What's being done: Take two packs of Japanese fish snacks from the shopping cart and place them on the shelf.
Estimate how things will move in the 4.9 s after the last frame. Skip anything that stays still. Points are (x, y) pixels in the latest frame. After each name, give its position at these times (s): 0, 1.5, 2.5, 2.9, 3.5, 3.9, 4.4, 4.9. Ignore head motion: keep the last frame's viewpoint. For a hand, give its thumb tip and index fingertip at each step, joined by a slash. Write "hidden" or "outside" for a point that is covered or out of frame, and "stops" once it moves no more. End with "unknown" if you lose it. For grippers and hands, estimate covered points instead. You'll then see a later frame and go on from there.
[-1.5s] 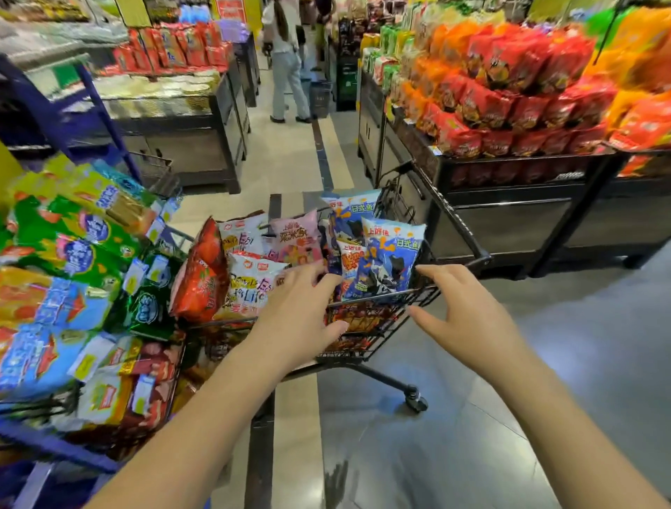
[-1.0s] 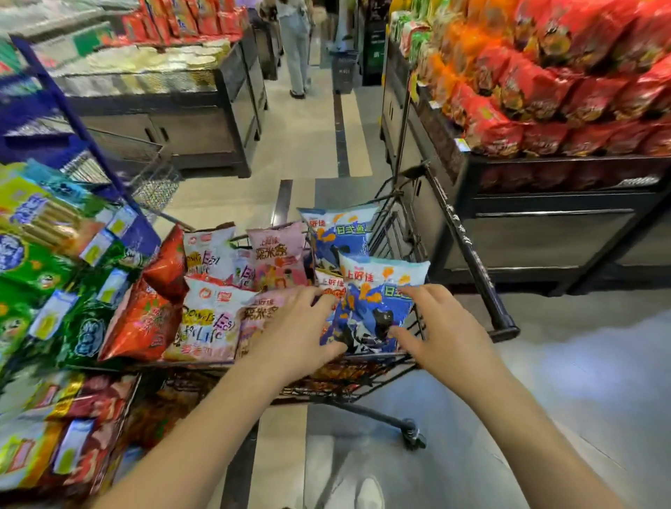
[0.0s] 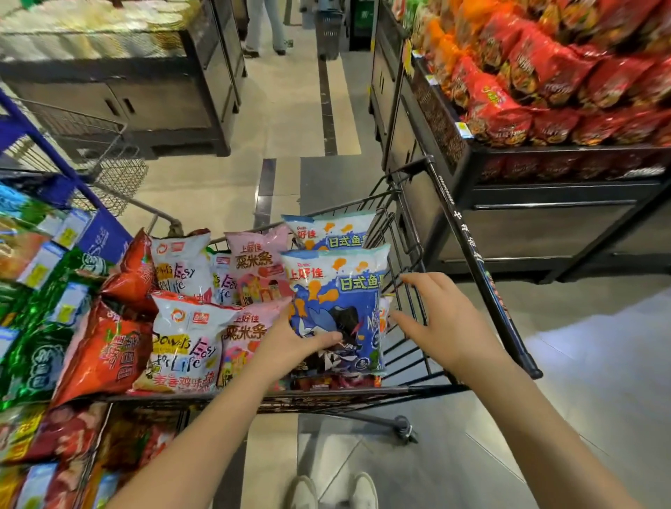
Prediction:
blue Japanese fish snack bag: (335, 310) (231, 262) outside hidden hidden hidden hidden hidden
blue Japanese fish snack bag: (329, 235) (339, 229) outside hidden hidden hidden hidden hidden
left hand: (338, 338)/(325, 315) (228, 259)/(212, 252) unknown
right hand: (394, 308)/(402, 269) (341, 248)/(348, 228) outside unknown

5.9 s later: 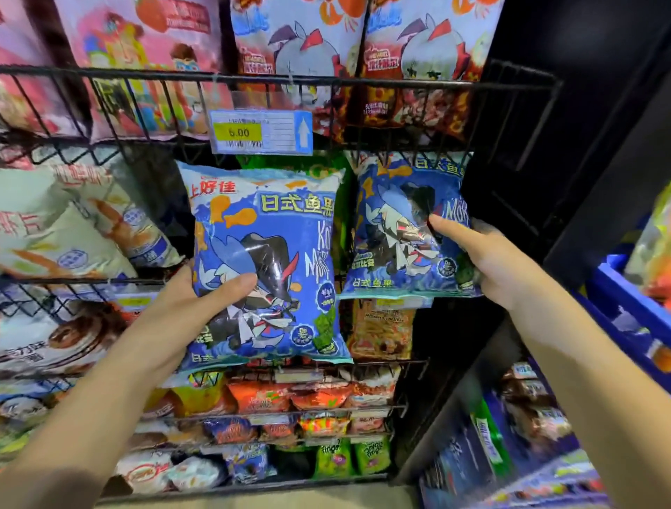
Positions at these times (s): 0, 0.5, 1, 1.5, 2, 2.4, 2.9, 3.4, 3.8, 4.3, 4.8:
blue Japanese fish snack bag: (266, 267) (269, 266) (275, 265) (288, 264) (296, 269) (327, 264) (395, 237) (405, 210) (402, 205) (401, 211) (396, 211)
blue Japanese fish snack bag: (411, 224) (407, 213) (396, 201) (395, 200) (393, 202) (402, 184) (419, 148) (419, 148) hidden hidden hidden
left hand: (256, 287)/(248, 245) (256, 287)/(251, 247) (265, 278)/(256, 244) (282, 276)/(270, 245) (294, 280)/(280, 248) (326, 271)/(309, 244) (401, 224)/(381, 220) (398, 210)/(365, 179) (384, 226)/(356, 175) (379, 237)/(353, 182) (384, 244)/(356, 190)
right hand: (428, 217)/(424, 217) (419, 189)/(434, 191) (402, 196)/(406, 190) (400, 197)/(402, 183) (397, 218)/(403, 201) (400, 214)/(425, 198) (450, 198)/(435, 205) (430, 204)/(451, 191) (417, 216)/(432, 202) (409, 236)/(432, 212) (423, 243)/(443, 217)

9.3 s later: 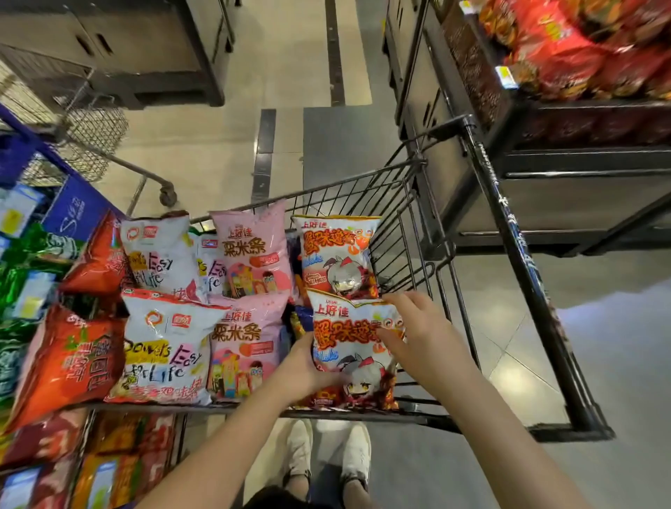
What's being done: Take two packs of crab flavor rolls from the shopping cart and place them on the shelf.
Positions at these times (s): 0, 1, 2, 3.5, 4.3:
white and orange crab flavor roll bag: (354, 352) (272, 289) (206, 235) hidden hidden
white and orange crab flavor roll bag: (337, 257) (344, 262) (343, 231) outside hidden
left hand: (347, 388)/(336, 346) (273, 296)/(260, 285) (195, 242)/(199, 231) unknown
right hand: (379, 328)/(385, 293) (348, 277)/(371, 257) (337, 241)/(359, 220) unknown

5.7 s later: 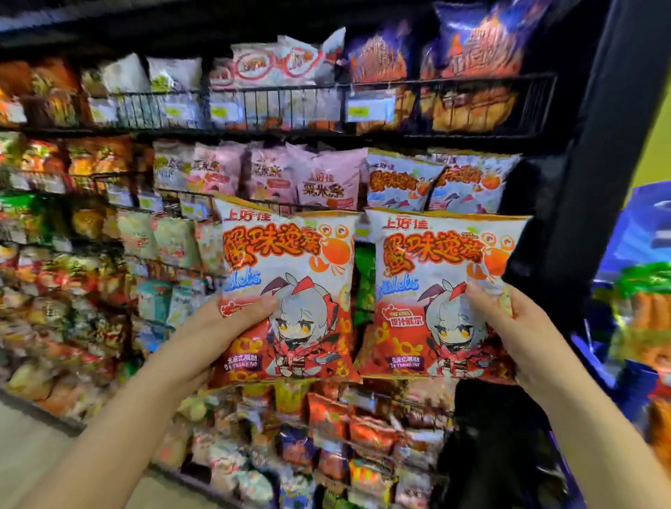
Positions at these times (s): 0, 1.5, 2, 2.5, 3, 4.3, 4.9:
white and orange crab flavor roll bag: (287, 296) (361, 173) (355, 173) (357, 179) (362, 183) (385, 170) (385, 190)
white and orange crab flavor roll bag: (440, 296) (472, 170) (466, 159) (462, 199) (471, 207) (453, 193) (453, 193)
left hand: (285, 304)/(287, 302) (353, 184)/(354, 174) (347, 184)/(350, 174) (346, 189)/(351, 180) (356, 193)/(357, 183) (364, 181)/(361, 160) (374, 189)/(365, 173)
right hand: (467, 284)/(456, 284) (490, 165)/(485, 162) (465, 158)/(485, 147) (474, 191)/(474, 197) (489, 215)/(509, 215) (400, 186)/(406, 179) (405, 199)/(397, 211)

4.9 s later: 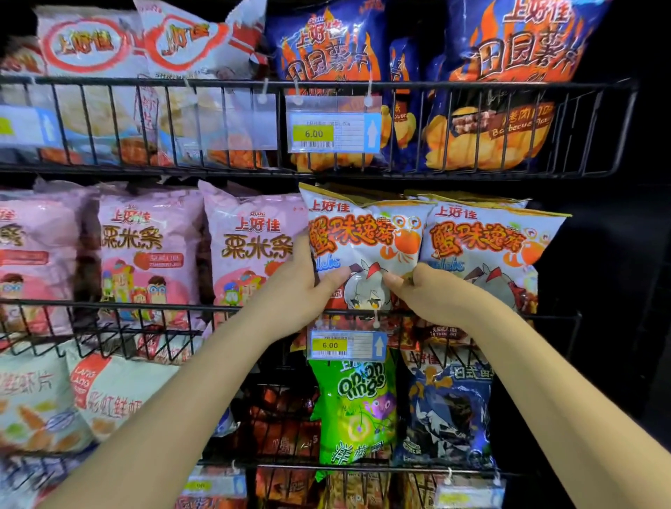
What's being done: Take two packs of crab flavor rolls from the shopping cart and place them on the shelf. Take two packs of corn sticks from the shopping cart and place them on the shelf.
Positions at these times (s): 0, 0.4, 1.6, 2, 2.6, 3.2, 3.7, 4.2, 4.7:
left hand: (349, 266)/(323, 234) (348, 272)/(317, 239) outside unknown
right hand: (394, 273)/(385, 295) (387, 284)/(398, 313) outside unknown

